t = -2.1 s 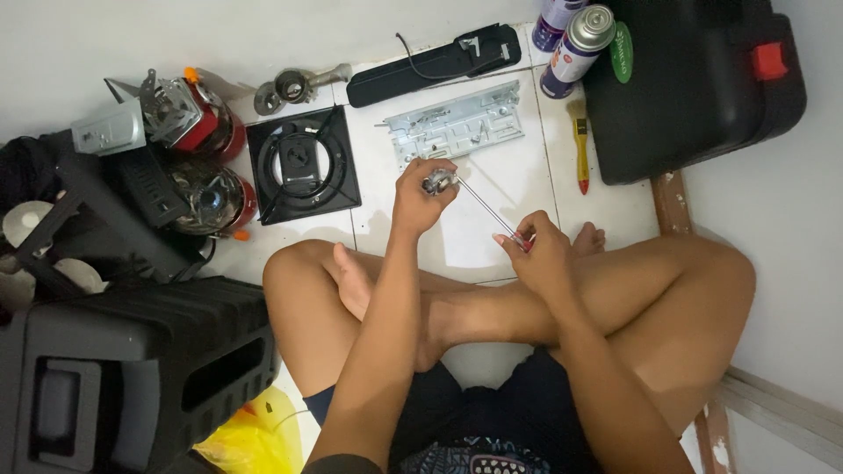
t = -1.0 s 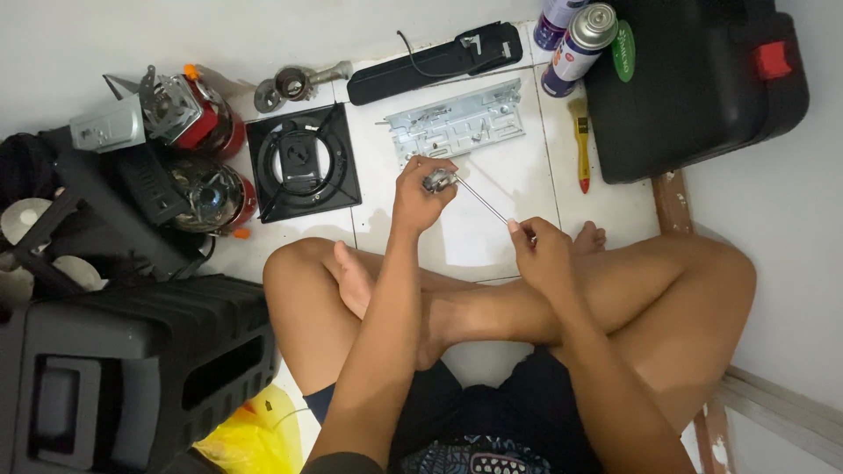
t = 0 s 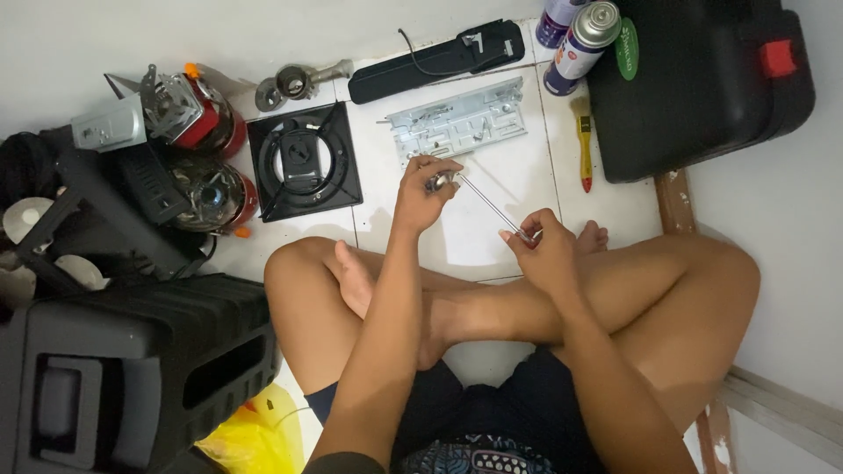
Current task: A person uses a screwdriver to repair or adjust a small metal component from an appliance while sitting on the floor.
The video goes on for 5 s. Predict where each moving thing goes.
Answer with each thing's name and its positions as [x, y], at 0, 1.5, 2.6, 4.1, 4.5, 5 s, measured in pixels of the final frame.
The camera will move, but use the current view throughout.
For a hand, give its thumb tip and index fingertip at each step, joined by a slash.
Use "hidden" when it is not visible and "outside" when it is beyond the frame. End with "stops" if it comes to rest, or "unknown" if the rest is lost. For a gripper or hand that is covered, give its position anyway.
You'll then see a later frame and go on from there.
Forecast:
red-handled screwdriver: [499, 213] [498, 217] [483, 223] stops
small metal gas valve: [439, 179] [433, 228] [437, 181] [441, 186] stops
left hand: [454, 185]/[460, 168] [443, 218]/[438, 216] [432, 161]/[430, 156] [455, 182]/[448, 176] stops
right hand: [505, 235]/[522, 231] [506, 233]/[518, 234] [501, 234]/[495, 251] [508, 237]/[516, 246] stops

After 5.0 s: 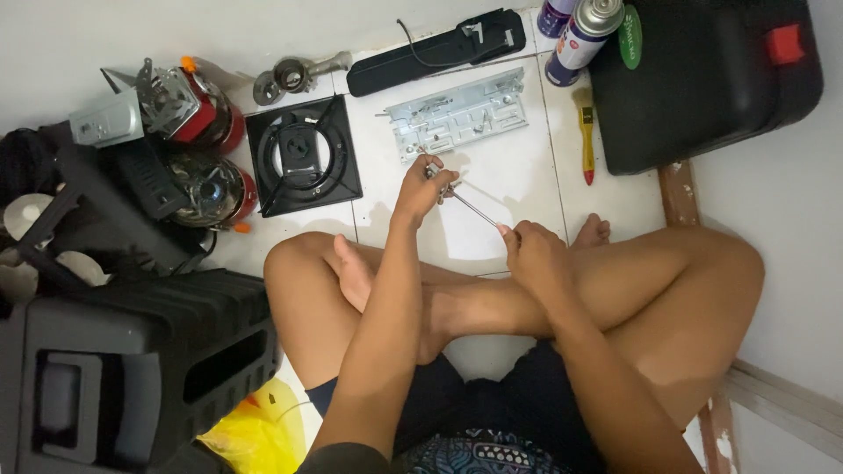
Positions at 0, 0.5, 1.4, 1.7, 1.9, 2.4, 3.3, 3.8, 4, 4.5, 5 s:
left hand: [455, 173]/[444, 168] [451, 179]/[441, 168] [447, 182]/[441, 170] [444, 178]/[437, 170] [445, 176]/[436, 169] [447, 178]/[438, 171] [448, 183]/[440, 173] [446, 182]/[438, 173] [444, 182]/[436, 174] [437, 186]/[428, 175] [440, 199]/[443, 195]

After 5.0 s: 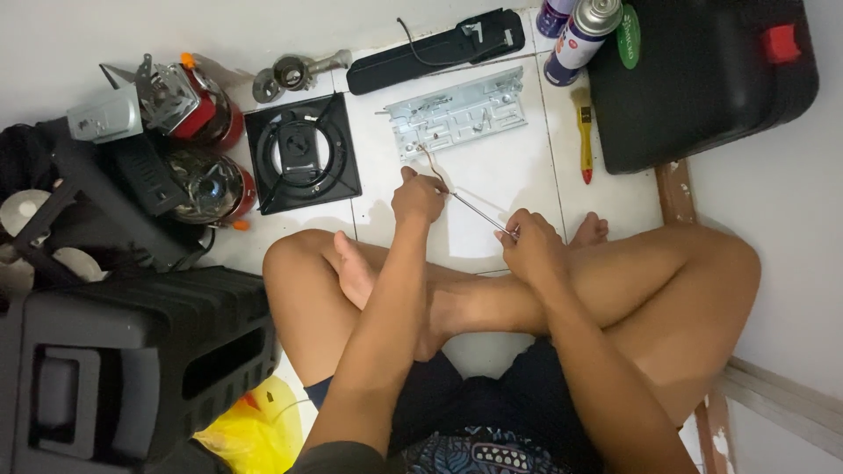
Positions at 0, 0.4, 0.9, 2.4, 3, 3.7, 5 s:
small metal gas valve: hidden hidden hidden [427, 166] [438, 170] stops
left hand: [440, 197]/[442, 193] [445, 196]/[446, 193] [444, 198]/[439, 191] [408, 141]/[417, 150] [434, 156]/[432, 145] [445, 153]/[447, 152] [454, 158]/[446, 155]
right hand: [505, 237]/[510, 232] [505, 236]/[510, 232] [509, 235]/[514, 229] [489, 237]/[482, 238] [494, 226]/[488, 252] [488, 240]/[482, 255] [506, 220]/[508, 248]

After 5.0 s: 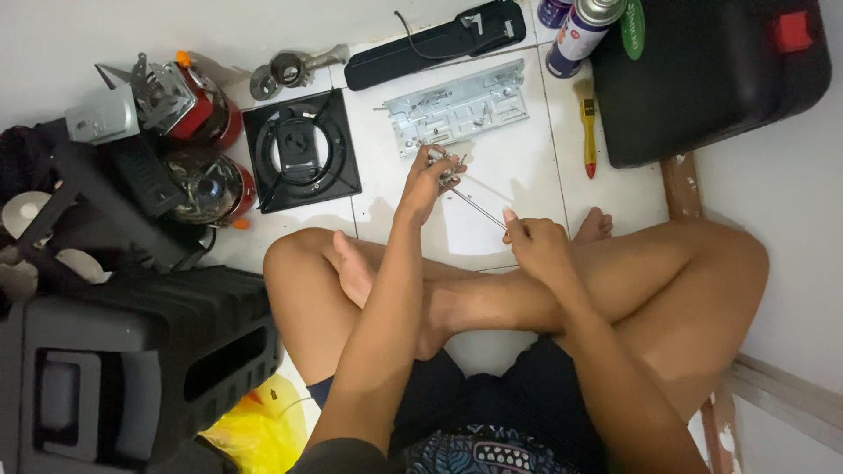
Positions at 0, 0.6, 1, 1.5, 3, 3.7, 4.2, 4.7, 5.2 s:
small metal gas valve: [444, 169] [444, 169] [444, 168] [443, 168] [443, 168] [443, 167] [434, 167] [439, 183] [435, 200]
left hand: [454, 156]/[447, 152] [456, 172]/[449, 155] [456, 171]/[448, 156] [456, 173]/[446, 155] [448, 168]/[447, 152] [453, 168]/[446, 154] [446, 163]/[439, 151] [453, 184]/[455, 177] [450, 184]/[448, 189]
right hand: [508, 219]/[510, 247] [510, 225]/[519, 231] [513, 221]/[522, 230] [510, 233]/[519, 229] [511, 222]/[513, 233] [502, 234]/[508, 229] [505, 234]/[516, 226] [510, 230]/[524, 224] [512, 235]/[520, 227]

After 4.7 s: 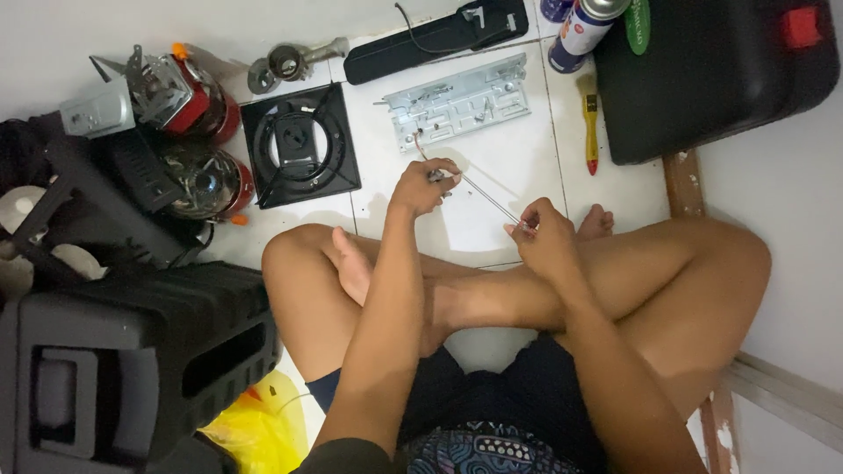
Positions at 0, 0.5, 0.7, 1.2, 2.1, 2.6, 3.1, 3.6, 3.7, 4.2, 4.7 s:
red-handled screwdriver: [499, 207] [494, 212] [494, 213] [493, 215] [497, 210] [500, 199] [471, 221] stops
small metal gas valve: [439, 180] [434, 198] [436, 199] [436, 206] [442, 186] [446, 174] [432, 161] stops
left hand: [453, 182]/[454, 175] [450, 182]/[447, 187] [452, 186]/[449, 188] [451, 193]/[448, 192] [453, 193]/[454, 187] [440, 154]/[452, 157] [407, 136]/[422, 147] [396, 134]/[420, 148] stops
right hand: [509, 228]/[524, 222] [512, 233]/[520, 225] [512, 235]/[519, 224] [511, 236]/[519, 224] [511, 234]/[521, 225] [513, 218]/[517, 217] [490, 234]/[484, 240] stops

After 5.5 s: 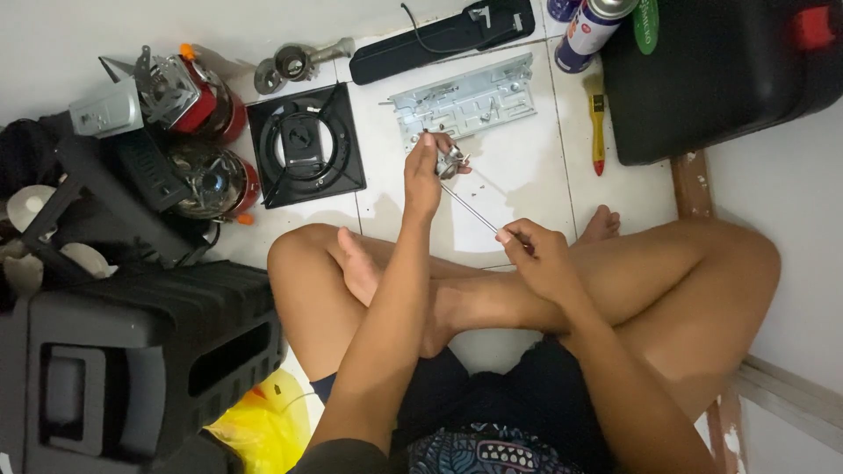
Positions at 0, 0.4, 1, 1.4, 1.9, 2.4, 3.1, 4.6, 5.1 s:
red-handled screwdriver: [482, 219] [478, 226] [490, 211] [490, 212] [490, 210] [498, 212] [503, 206] [508, 199] [510, 199]
small metal gas valve: [448, 161] [448, 162] [451, 168] [449, 162] [449, 164] [458, 166] stops
left hand: [421, 134]/[444, 152] [425, 135]/[445, 152] [459, 146]/[457, 155] [471, 169]/[455, 154] [460, 150]/[447, 146] [456, 171]/[460, 143] [472, 179]/[476, 159] [464, 185]/[459, 171] [463, 185]/[459, 168]
right hand: [502, 233]/[500, 242] [493, 230]/[488, 256] [502, 233]/[515, 229] [515, 223]/[517, 236] [493, 225]/[515, 215] [509, 221]/[520, 224] [521, 216]/[528, 224] [533, 212]/[542, 220] [528, 218]/[537, 210]

